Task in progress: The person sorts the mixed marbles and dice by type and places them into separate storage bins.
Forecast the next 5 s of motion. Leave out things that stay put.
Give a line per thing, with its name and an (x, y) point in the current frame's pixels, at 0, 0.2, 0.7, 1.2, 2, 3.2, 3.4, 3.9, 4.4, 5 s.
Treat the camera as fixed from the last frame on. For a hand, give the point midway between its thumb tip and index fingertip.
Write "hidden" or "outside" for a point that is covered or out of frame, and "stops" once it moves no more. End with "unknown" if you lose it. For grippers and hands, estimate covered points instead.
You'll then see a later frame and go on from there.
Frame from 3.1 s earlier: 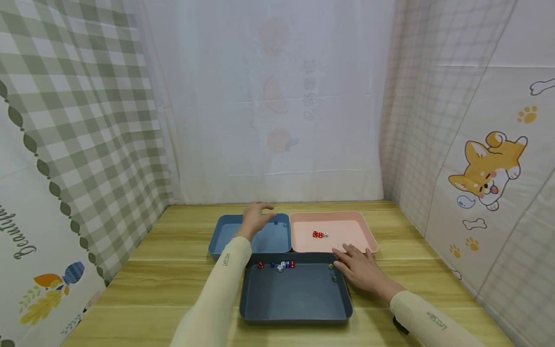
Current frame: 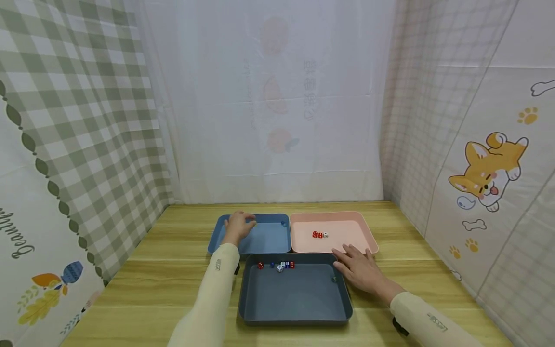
dark green marble: (334, 280) (334, 280) (334, 280) (334, 280) (333, 279) (278, 233) (264, 230) (269, 226) (274, 223) (274, 223)
left hand: (260, 221) (261, 218) (278, 218) (319, 237) (340, 282) (284, 235) (270, 230) (254, 224) (249, 241) (267, 260)

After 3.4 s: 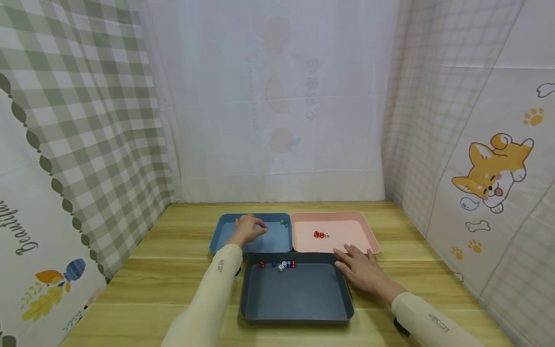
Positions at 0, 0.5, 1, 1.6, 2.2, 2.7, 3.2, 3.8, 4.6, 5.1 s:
dark green marble: (266, 229) (271, 226) (277, 222) stops
blue marble: (274, 265) (274, 265) (274, 265) (274, 265) (274, 264) (272, 249) (267, 221) stops
left hand: (272, 230) (256, 223) (251, 240) (269, 259) (280, 267) (266, 232) (258, 224) (256, 249) (255, 264) unknown

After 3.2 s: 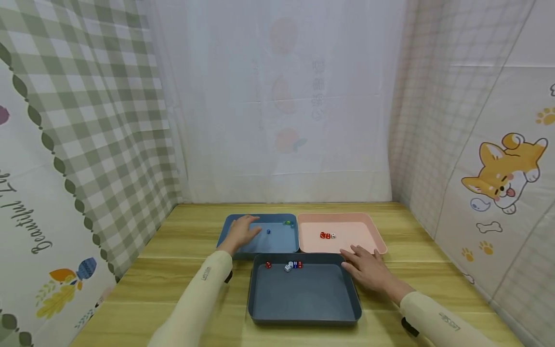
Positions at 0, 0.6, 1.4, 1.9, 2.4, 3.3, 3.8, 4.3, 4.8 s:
red die: (300, 264) (300, 264) (300, 264) (300, 264) (300, 264) (345, 234) stops
left hand: (265, 224) (263, 249) (263, 265) unknown

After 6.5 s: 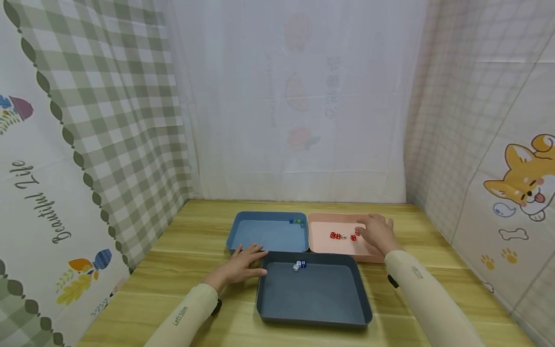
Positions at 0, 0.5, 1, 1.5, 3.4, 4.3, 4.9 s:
white die: (296, 268) (296, 268) (296, 268) (296, 267) (357, 235) stops
blue die: (304, 264) (304, 264) (304, 264) (304, 264) (304, 264) (307, 268) (331, 236)
right hand: (363, 227) (331, 229) (301, 266) (301, 269) (314, 258) (311, 272) (337, 243)

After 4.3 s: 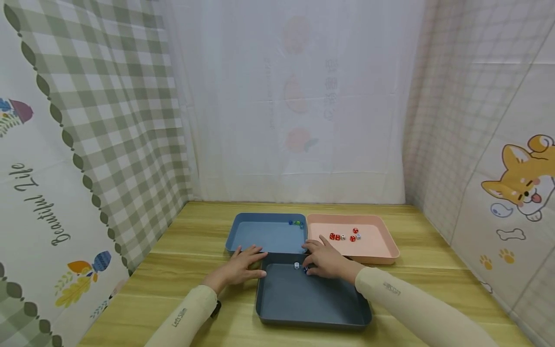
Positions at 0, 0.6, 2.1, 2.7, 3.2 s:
blue die: (306, 269) (330, 237) (370, 238) stops
right hand: (310, 273) (336, 243) (306, 264) (306, 272) (302, 271)

